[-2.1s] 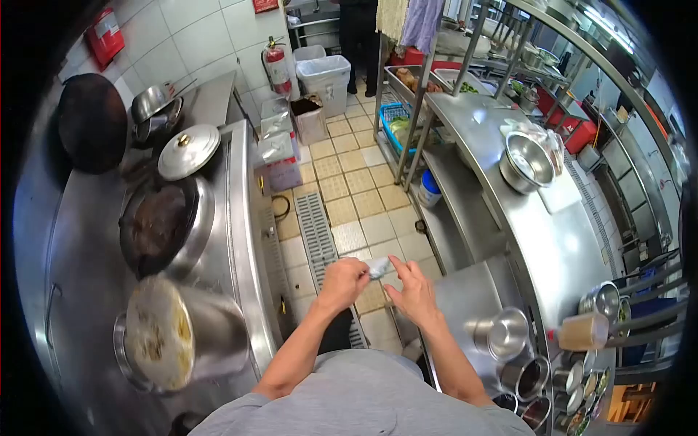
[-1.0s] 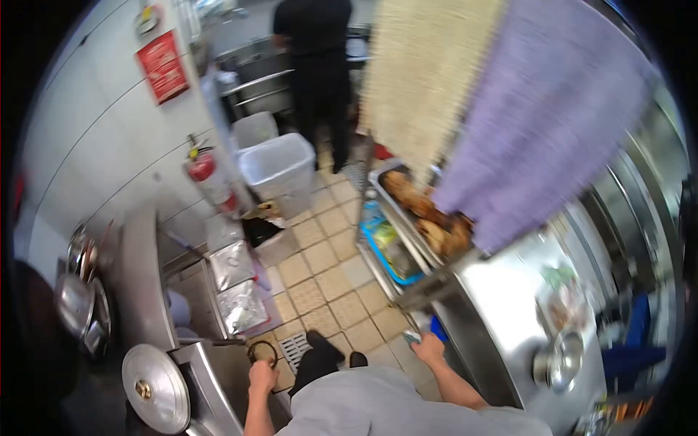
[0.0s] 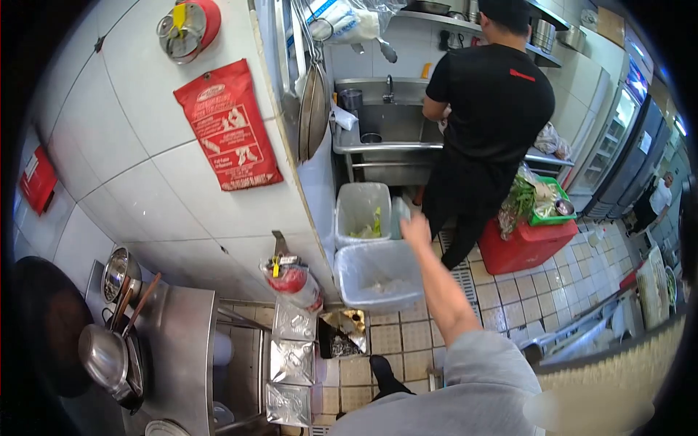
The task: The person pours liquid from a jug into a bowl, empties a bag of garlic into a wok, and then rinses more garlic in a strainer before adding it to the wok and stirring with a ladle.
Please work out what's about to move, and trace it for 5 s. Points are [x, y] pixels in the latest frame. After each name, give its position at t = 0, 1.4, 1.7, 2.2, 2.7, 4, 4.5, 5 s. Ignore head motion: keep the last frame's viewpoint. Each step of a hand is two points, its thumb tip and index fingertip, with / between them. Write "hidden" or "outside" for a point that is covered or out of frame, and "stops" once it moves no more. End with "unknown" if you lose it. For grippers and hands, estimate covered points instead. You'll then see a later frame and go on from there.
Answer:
left hand: [287, 433]/[285, 432] outside outside unknown
right hand: [400, 218]/[411, 216] [335, 428]/[341, 425] outside outside unknown

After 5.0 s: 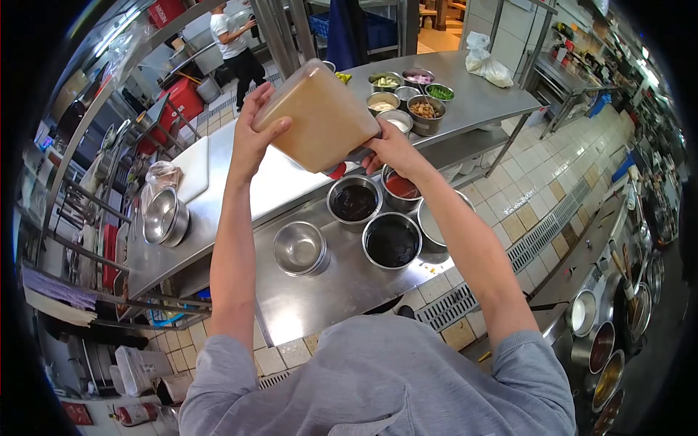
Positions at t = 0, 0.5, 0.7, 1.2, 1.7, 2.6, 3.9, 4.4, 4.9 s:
translucent plastic jug: [316, 118] [307, 142] [297, 137] [292, 135] [283, 137] [293, 149] [303, 162] stops
red jug cap: [338, 171] [339, 176] [339, 166] [339, 167] [331, 165] [340, 173] [347, 184] stops
left hand: [290, 121]/[265, 84] [297, 163]/[278, 100] [280, 155]/[256, 101] [277, 155]/[256, 98] [265, 151]/[249, 108] [281, 156]/[266, 123] [290, 169]/[274, 135] [294, 169]/[279, 138] [293, 168]/[278, 140]
right hand: [358, 139]/[358, 129] [362, 147]/[359, 136] [364, 160]/[357, 171] [353, 153]/[345, 171] [347, 159]/[339, 160] [348, 176]/[343, 158] [350, 179]/[347, 178] [352, 195]/[354, 178] [353, 194]/[356, 177]

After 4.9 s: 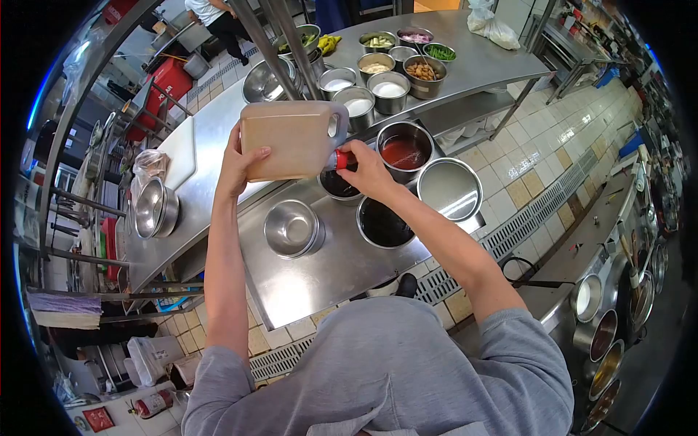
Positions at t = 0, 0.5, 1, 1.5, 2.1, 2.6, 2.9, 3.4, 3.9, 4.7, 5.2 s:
translucent plastic jug: [290, 141] [287, 141] [287, 142] [288, 141] [312, 140] [315, 139] [311, 144] [313, 155] [309, 152] [323, 165] [317, 154]
red jug cap: [341, 159] [340, 161] [341, 161] [347, 159] [357, 164] [360, 168] [361, 168] [362, 169] [365, 169] [370, 169] [374, 167]
left hand: [269, 151]/[253, 120] [267, 153]/[251, 118] [266, 152]/[256, 124] [269, 149]/[251, 119] [305, 155]/[276, 110] [310, 154]/[275, 108] [309, 161]/[269, 116] [318, 177]/[265, 138] [316, 175]/[260, 137] [329, 184]/[279, 152] [327, 179]/[269, 145]
right hand: [342, 171]/[344, 152] [340, 155]/[333, 156] [340, 172]/[339, 153] [352, 166]/[349, 153] [362, 172]/[360, 158] [361, 176]/[363, 162] [362, 177]/[366, 165] [361, 179]/[366, 166] [363, 177]/[369, 163] [367, 177]/[375, 163] [371, 176]/[380, 161]

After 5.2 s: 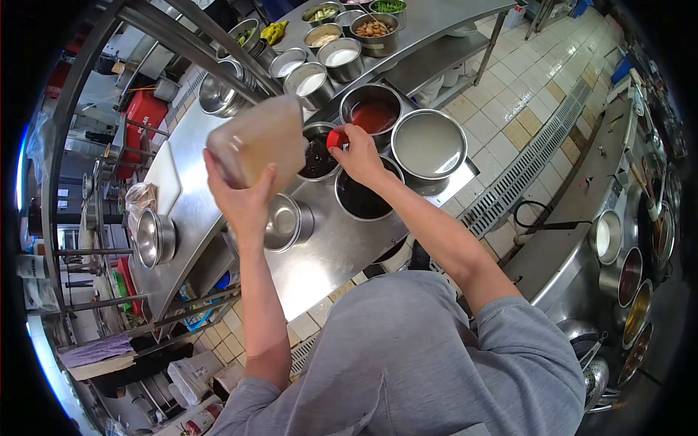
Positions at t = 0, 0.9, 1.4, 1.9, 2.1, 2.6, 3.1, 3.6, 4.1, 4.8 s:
translucent plastic jug: [260, 145] [273, 148] [247, 141] [252, 143] [246, 149] [239, 148] [252, 161] [247, 180] [324, 142] [568, 112]
red jug cap: [335, 140] [340, 146] [338, 140] [333, 135] [331, 135] [337, 127] [341, 140] [300, 155] [416, 169] [625, 163]
left hand: [276, 168]/[212, 152] [283, 168]/[225, 156] [264, 164]/[192, 150] [270, 166]/[200, 153] [263, 169]/[197, 159] [259, 173]/[195, 161] [259, 178]/[209, 173] [224, 200]/[231, 190] [267, 147]/[284, 139] [560, 90]/[549, 91]
right hand: [334, 150]/[340, 131] [339, 151]/[347, 133] [335, 150]/[342, 134] [344, 133]/[334, 129] [343, 133]/[333, 127] [335, 137]/[341, 122] [337, 148]/[344, 132] [304, 155]/[302, 141] [422, 190]/[416, 152] [630, 165]/[621, 165]

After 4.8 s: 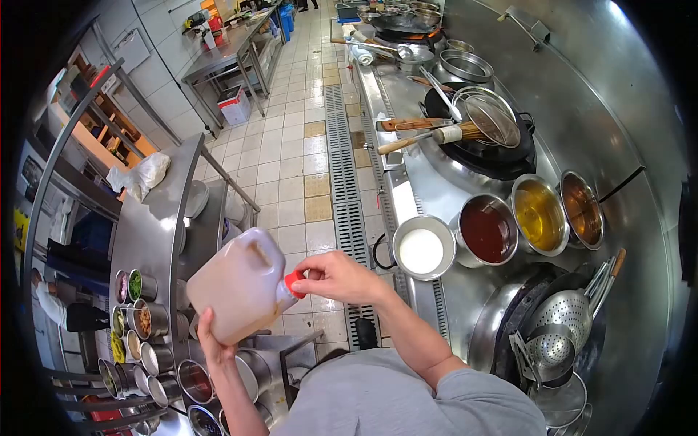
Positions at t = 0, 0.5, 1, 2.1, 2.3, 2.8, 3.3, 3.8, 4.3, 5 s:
translucent plastic jug: [240, 287] [251, 194] [229, 127] [225, 74] [214, 77] [188, 79] [196, 86] [239, 90] [94, 76] hidden
red jug cap: [296, 284] [289, 185] [252, 110] [244, 65] [224, 59] [208, 76] [205, 77] [233, 95] hidden hidden
left hand: [206, 309]/[215, 295] [219, 204]/[231, 201] [208, 135]/[219, 137] [213, 79]/[212, 85] [203, 83]/[208, 86] [182, 85]/[175, 90] [188, 95]/[197, 97] [202, 132]/[203, 141] [210, 134]/[210, 144] [211, 137]/[212, 145]
right hand: [296, 287]/[301, 284] [290, 182]/[293, 184] [254, 100]/[257, 109] [242, 62]/[247, 64] [227, 54]/[226, 57] [206, 74]/[208, 76] [202, 72]/[196, 73] [234, 95]/[237, 94] [155, 94]/[157, 92] [206, 109]/[206, 106]

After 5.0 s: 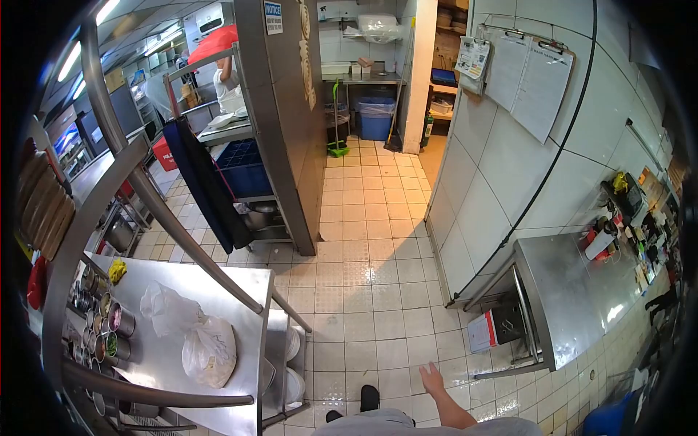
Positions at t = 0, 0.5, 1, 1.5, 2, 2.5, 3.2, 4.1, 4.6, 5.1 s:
white plastic bag of garlic: [169, 311] [169, 311] [169, 311] [169, 311] [169, 311] [170, 311] [137, 387] hidden hidden hidden
left hand: [293, 433]/[285, 429] outside outside outside outside outside [162, 426]/[155, 418] outside unknown
right hand: [418, 369]/[434, 357] [426, 409]/[441, 406] [400, 361]/[410, 350] [348, 391]/[351, 381] outside/[218, 431] [168, 330]/[179, 321] [150, 398]/[152, 380] unknown

